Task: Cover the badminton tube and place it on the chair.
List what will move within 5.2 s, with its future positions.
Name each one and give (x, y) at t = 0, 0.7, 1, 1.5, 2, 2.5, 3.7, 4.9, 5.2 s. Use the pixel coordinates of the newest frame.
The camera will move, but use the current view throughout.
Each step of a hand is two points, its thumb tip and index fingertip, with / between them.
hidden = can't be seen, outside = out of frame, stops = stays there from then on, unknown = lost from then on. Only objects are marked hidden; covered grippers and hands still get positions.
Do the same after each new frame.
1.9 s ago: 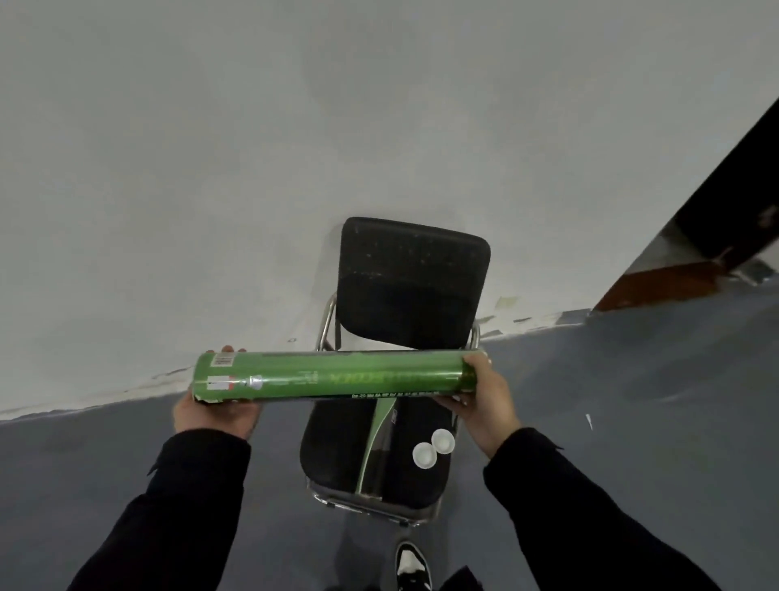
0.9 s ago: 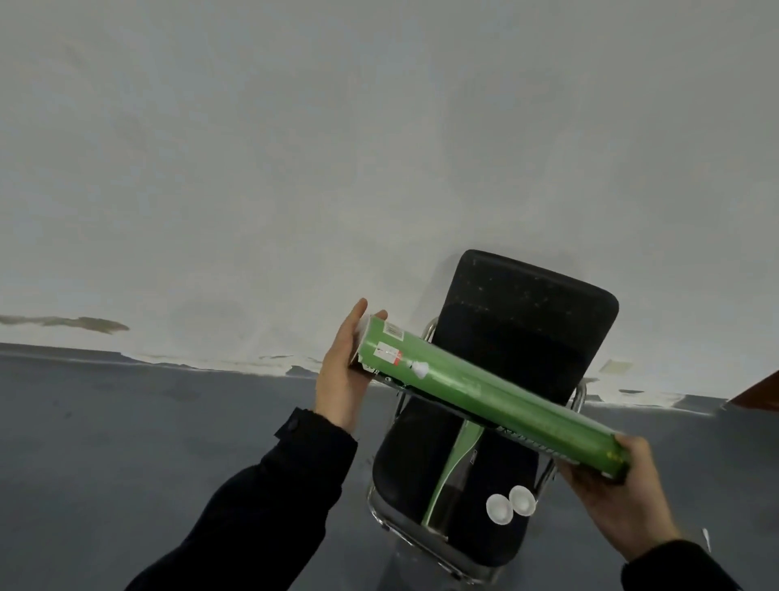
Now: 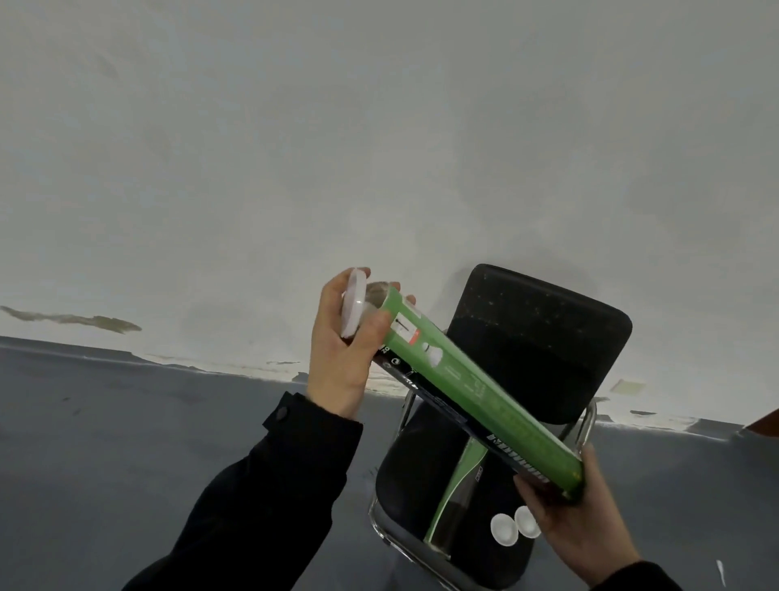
green shuttlecock tube with barcode: (477, 396) (493, 400) (488, 396) (474, 393) (483, 399) (492, 395) (529, 401) (529, 410) (543, 417)
white plastic tube cap: (353, 303) (343, 307) (336, 304) (316, 299) (326, 309) (369, 321) hidden (375, 334) (383, 330)
left hand: (392, 298)/(372, 275) (384, 312)/(385, 297) (392, 308)/(381, 289) (369, 320)/(361, 300) (325, 330)/(341, 272) (379, 353)/(399, 299) (401, 303)/(417, 298) (393, 313)/(404, 304) (396, 320)/(412, 309)
right hand: (578, 440)/(535, 449) (615, 442)/(557, 434) (591, 451)/(551, 444) (590, 435)/(563, 433) (599, 443)/(568, 442) (618, 449)/(589, 450) (678, 459)/(650, 452) (686, 470)/(660, 451) (693, 470)/(663, 450)

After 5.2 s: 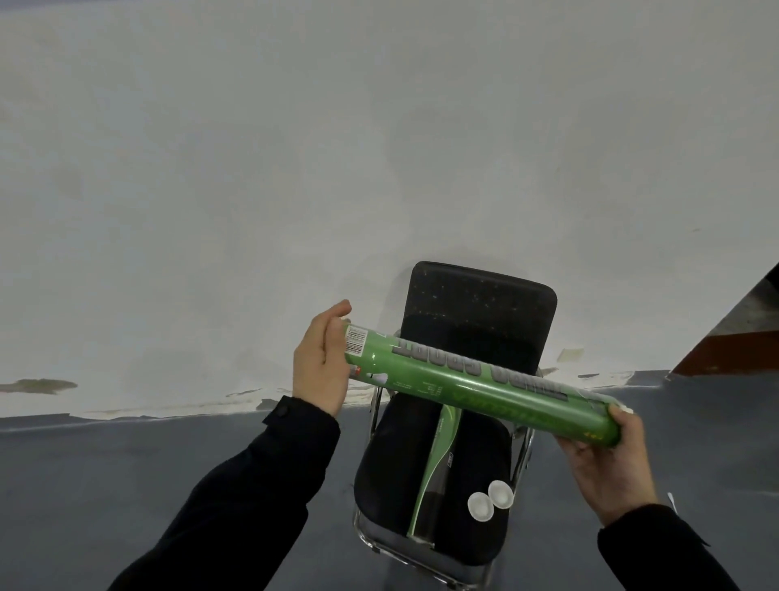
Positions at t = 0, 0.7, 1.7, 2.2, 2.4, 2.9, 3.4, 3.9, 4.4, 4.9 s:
green shuttlecock tube with barcode: (480, 385) (473, 381) (461, 358) (469, 357) (471, 363) (453, 389) (404, 446) (413, 459) (411, 440) (426, 441)
white plastic tube cap: (322, 331) (337, 315) (297, 285) hidden hidden hidden hidden hidden hidden hidden
white feather shuttlecock: hidden hidden hidden hidden hidden hidden (510, 519) (481, 542) (479, 569) (460, 520)
left hand: (334, 321)/(350, 308) (340, 308)/(353, 287) (292, 282)/(305, 252) (326, 300)/(344, 269) (346, 318)/(345, 274) (304, 336)/(336, 332) (401, 428)/(400, 440) (398, 445)/(398, 458) (415, 446)/(395, 435) (424, 460)/(404, 443)
right hand: (606, 406)/(583, 394) (599, 408)/(578, 400) (592, 390)/(572, 387) (595, 384)/(577, 383) (595, 388)/(575, 388) (578, 413)/(553, 412) (495, 512)/(483, 506) (476, 538)/(465, 541) (468, 550)/(470, 573) (463, 517)/(455, 518)

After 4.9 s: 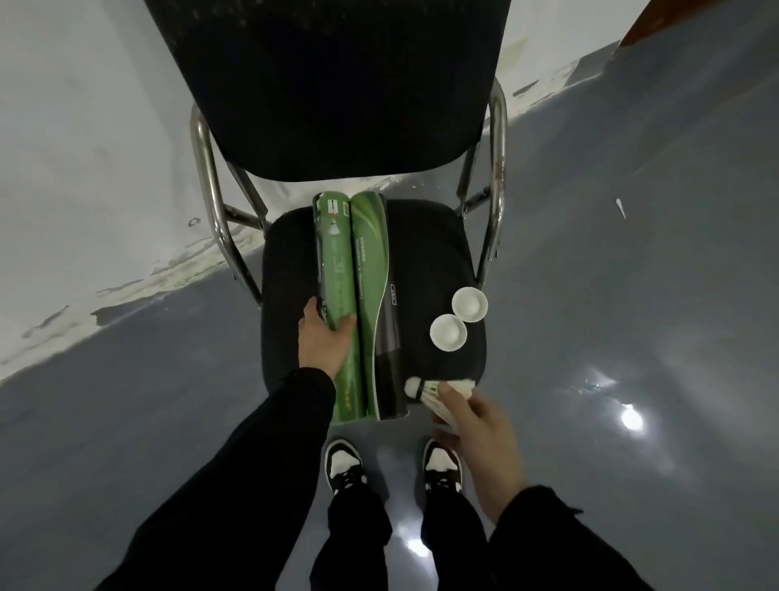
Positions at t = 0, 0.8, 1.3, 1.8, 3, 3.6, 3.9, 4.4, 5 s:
green shuttlecock tube with barcode: (338, 305) (359, 302) stops
black and green shuttlecock tube: (380, 303) (403, 285) (365, 210) (253, 318) (274, 380) (289, 330) (294, 314) (275, 310) (306, 295)
white plastic tube cap: (448, 331) (448, 331) (448, 331) (448, 331) (448, 331) (448, 331) (448, 330) (464, 320) (476, 344)
white feather shuttlecock: (439, 396) (467, 400) (544, 390) (625, 441) (481, 408) (431, 349) (420, 351) (408, 350) (442, 336)
left hand: (352, 314)/(313, 300) (426, 345)/(362, 306) (378, 315)/(343, 272) (304, 311)/(303, 269) (306, 356)/(320, 328) (336, 330)/(317, 316) (332, 326)/(317, 310) (321, 325)/(303, 311) (348, 316)/(336, 296)
right hand: (441, 390)/(430, 395) (469, 392)/(461, 391) (554, 390)/(527, 377) (617, 471)/(615, 406) (456, 497)/(429, 421) (473, 348)/(478, 339) (437, 332)/(462, 325) (444, 337)/(483, 294) (458, 380)/(487, 297)

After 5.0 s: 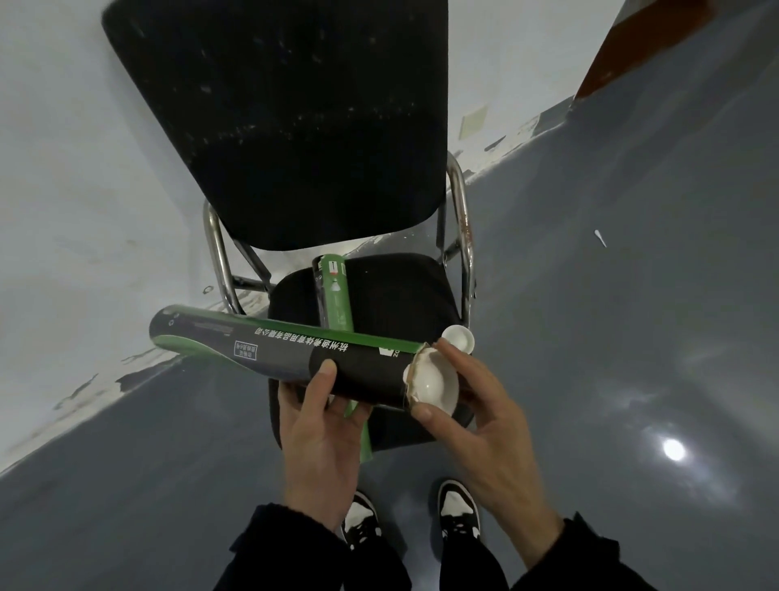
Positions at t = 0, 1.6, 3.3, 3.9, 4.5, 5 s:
black and green shuttlecock tube: (287, 355) (318, 396) (303, 413) (293, 426) (287, 418) (273, 413)
white plastic tube cap: (433, 381) (498, 349) (506, 387) (486, 387) (481, 373) hidden
left hand: (330, 367)/(323, 349) (150, 384)/(177, 375) (121, 382)/(155, 377) (131, 395)/(146, 415) (110, 401)/(153, 400) (100, 416)/(129, 403)
right hand: (415, 412)/(436, 342) (499, 346)/(478, 322) (507, 369)/(471, 345) (469, 374)/(440, 345) (445, 367)/(438, 337) (461, 331)/(432, 293)

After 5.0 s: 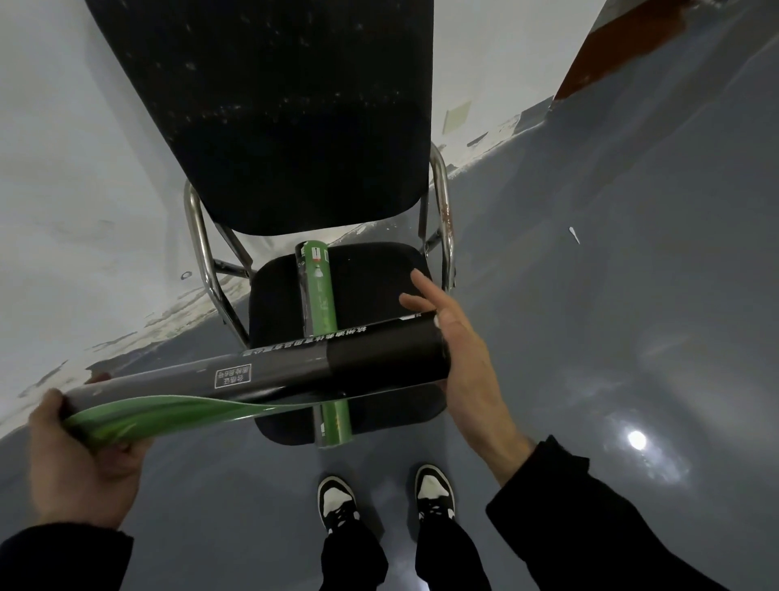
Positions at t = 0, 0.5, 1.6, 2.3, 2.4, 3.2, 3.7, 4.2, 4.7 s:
green shuttlecock tube with barcode: (323, 335) (323, 335) (323, 335) (324, 339) (325, 335) (302, 319) (328, 308) (324, 342) (303, 343)
black and green shuttlecock tube: (258, 380) (249, 380) (395, 346) (359, 335) (358, 335) (359, 320) stops
white plastic tube cap: (433, 326) (433, 326) (433, 326) (433, 326) (433, 326) (415, 332) (437, 413) (466, 451) (446, 465)
left hand: (76, 392)/(107, 379) (53, 387)/(88, 359) (398, 364)/(385, 346) (349, 406)/(300, 388) (355, 409)/(310, 394) (333, 397)/(323, 384) (369, 379)/(369, 371) (369, 377)/(382, 372) (374, 375)/(387, 365)
right hand: (440, 307)/(413, 272) (448, 322)/(424, 301) (430, 446)/(451, 429) (355, 397)/(383, 396) (385, 379)/(400, 380) (419, 347)/(426, 338) (440, 406)/(451, 403) (452, 414)/(464, 420) (416, 436)/(426, 395)

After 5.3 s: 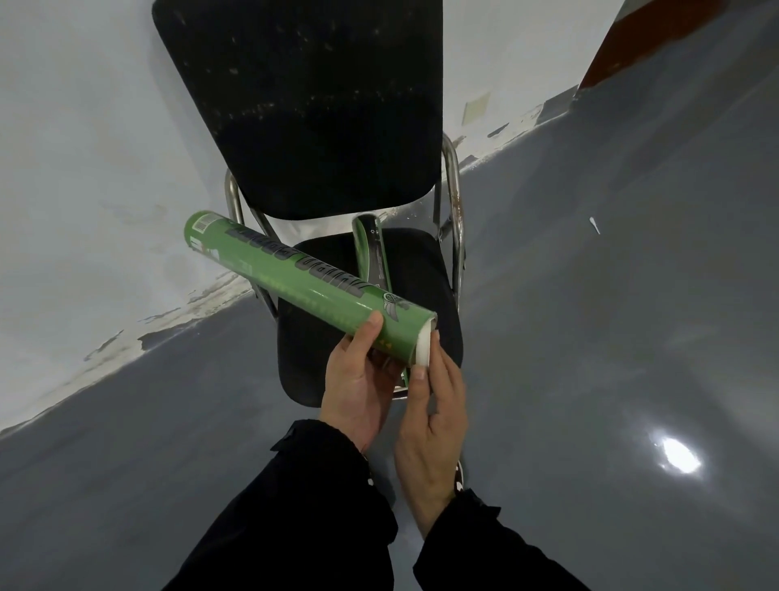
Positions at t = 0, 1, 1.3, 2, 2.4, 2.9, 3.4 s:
green shuttlecock tube with barcode: (310, 288) (289, 288) (279, 286) (289, 275) (341, 315) (322, 323) (336, 298)
white plastic tube cap: (425, 342) (404, 325) (401, 326) hidden hidden hidden hidden
left hand: (380, 315)/(390, 315) (359, 309)/(368, 306) (357, 308)/(360, 302) (381, 320)/(374, 311) (361, 382)/(356, 371) (343, 384)/(328, 374) (352, 360)/(328, 352)
right hand: (424, 365)/(436, 329) (395, 353)/(390, 346) (398, 342)/(404, 312) (416, 340)/(421, 327) (365, 393)/(365, 371) (365, 404)/(364, 392) (358, 373)/(356, 366)

